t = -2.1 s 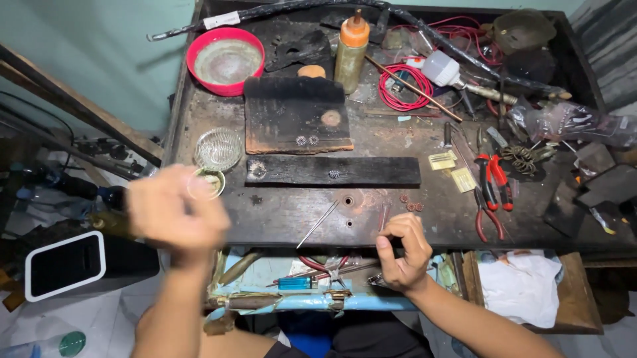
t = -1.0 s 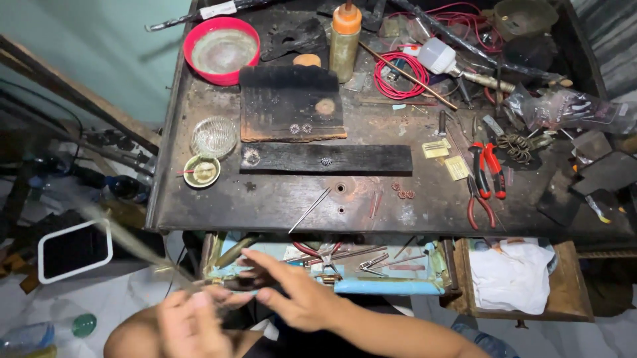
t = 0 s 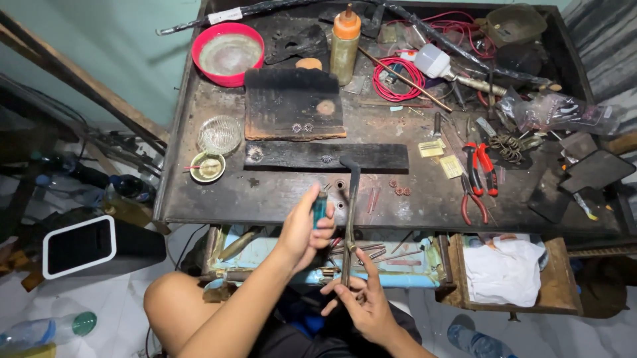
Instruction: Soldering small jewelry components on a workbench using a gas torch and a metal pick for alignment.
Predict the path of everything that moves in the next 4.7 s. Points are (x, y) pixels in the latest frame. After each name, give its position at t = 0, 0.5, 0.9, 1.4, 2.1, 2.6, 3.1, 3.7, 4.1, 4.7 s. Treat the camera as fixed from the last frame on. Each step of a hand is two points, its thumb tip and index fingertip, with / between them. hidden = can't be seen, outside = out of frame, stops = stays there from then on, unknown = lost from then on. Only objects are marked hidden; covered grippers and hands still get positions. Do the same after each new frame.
gas torch with bent neck: (350, 224) (352, 227) (335, 227) (301, 216) (298, 214) (299, 211) stops
blue lighter: (320, 207) (339, 195) hidden hidden hidden hidden hidden hidden hidden hidden
metal tweezers: (326, 188) (326, 188) (326, 188) (326, 188) (326, 188) (310, 201) (363, 164) (347, 159) (340, 165) (340, 163)
left hand: (321, 187)/(329, 213) (334, 181)/(347, 199) (318, 262)/(309, 246) (295, 259)/(294, 245) (293, 252)/(294, 241) stops
right hand: (339, 291)/(357, 250) (336, 295)/(361, 251) (322, 294)/(344, 252) (325, 291)/(328, 261) (314, 267)/(311, 236) (301, 232)/(300, 228) (367, 200)/(372, 181) (371, 185)/(370, 178) (367, 188)/(365, 184) (368, 187)/(365, 182)

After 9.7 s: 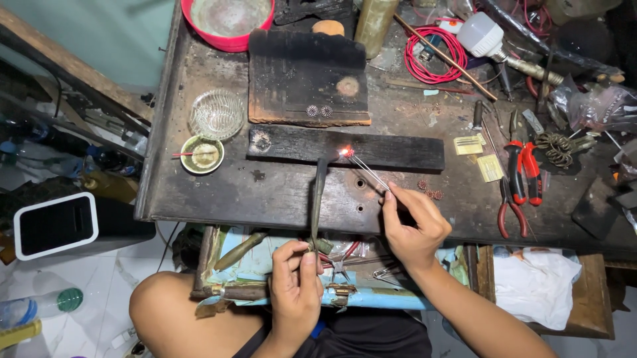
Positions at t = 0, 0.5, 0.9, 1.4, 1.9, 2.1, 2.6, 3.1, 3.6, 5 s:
metal tweezers: (372, 174) (372, 174) (372, 174) (372, 174) (372, 174) (372, 174) (374, 175) (375, 174) (377, 174) (389, 183)
left hand: (308, 259)/(308, 248) (311, 257)/(310, 247) (307, 258)/(306, 248) (310, 257)/(310, 246) (310, 257)/(309, 246) (309, 257)/(308, 247) (309, 253)/(309, 243) (305, 260)/(305, 249) (308, 256)/(308, 247) (130, 127)/(135, 129)
right hand: (392, 193)/(391, 186) (392, 193)/(391, 187) (393, 192)/(391, 186) (392, 192)/(391, 187) (392, 193)/(391, 187) (393, 192)/(391, 186) (392, 192)/(391, 187) (395, 192)/(394, 187) (397, 192)/(396, 187) (393, 197)/(403, 215)

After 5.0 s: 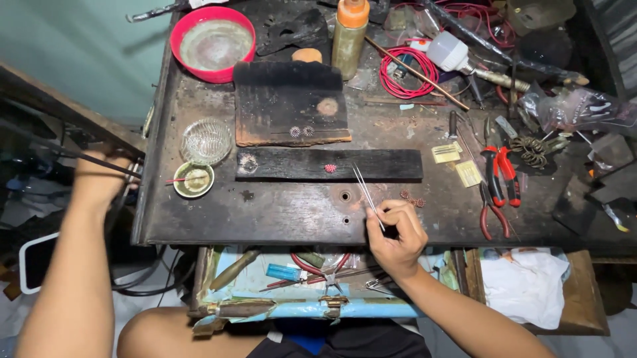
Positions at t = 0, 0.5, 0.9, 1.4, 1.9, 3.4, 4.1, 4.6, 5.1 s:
metal tweezers: (366, 195) (341, 209) (307, 169) (301, 156) (304, 158) (351, 188) (360, 198) (360, 196) (357, 192)
small coiled wire jewelry piece: (329, 168) (329, 168) (329, 168) (329, 168) (329, 169) (337, 163) (349, 172) (349, 171) (348, 167)
left hand: (126, 160)/(130, 161) (223, 211)/(234, 215) (304, 180)/(311, 182) (284, 152)/(294, 151) (280, 153)/(293, 153) (366, 210)/(362, 223) (370, 214)/(367, 226) (372, 216)/(369, 226) (367, 212)/(365, 222)
right hand: (371, 208)/(381, 225) (348, 227)/(362, 247) (315, 235)/(322, 225) (313, 234)/(318, 233) (313, 234)/(317, 234) (382, 232)/(367, 201) (390, 240)/(375, 210) stops

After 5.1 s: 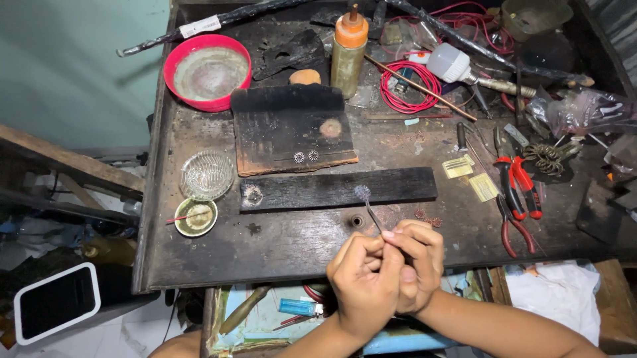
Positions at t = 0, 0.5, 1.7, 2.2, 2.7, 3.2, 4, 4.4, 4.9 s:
metal tweezers: (375, 220) (312, 189) (308, 187) (312, 187) stops
small coiled wire jewelry piece: (361, 192) (340, 186) (334, 194) stops
left hand: (389, 242)/(387, 254) (293, 191)/(300, 191) (287, 184)/(296, 184) (297, 188)/(302, 188) (304, 191)/(306, 190) (297, 189)/(301, 191) stops
right hand: (412, 269)/(390, 235) (387, 263)/(381, 247) (400, 247)/(390, 249) (394, 247)/(385, 249) stops

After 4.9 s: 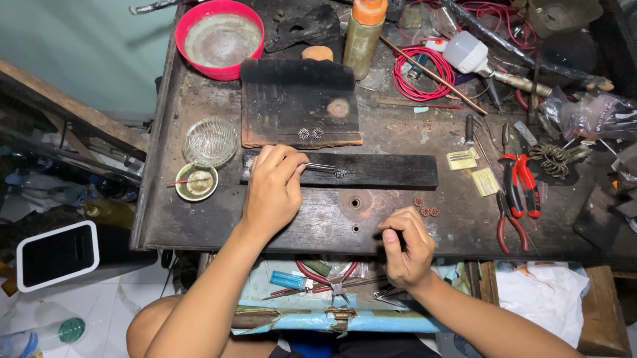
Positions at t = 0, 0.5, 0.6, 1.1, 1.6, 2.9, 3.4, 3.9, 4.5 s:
metal tweezers: (317, 166) (318, 166) (318, 166) (317, 166) (307, 156) (289, 230) (290, 231) (290, 232) (300, 251)
left hand: (301, 164)/(306, 165) (302, 164)/(307, 166) (302, 164)/(307, 166) (302, 165)/(307, 165) (296, 165)/(302, 160) (296, 230)/(293, 228) (296, 229)/(292, 230) (297, 229)/(293, 230) (306, 249)/(303, 250)

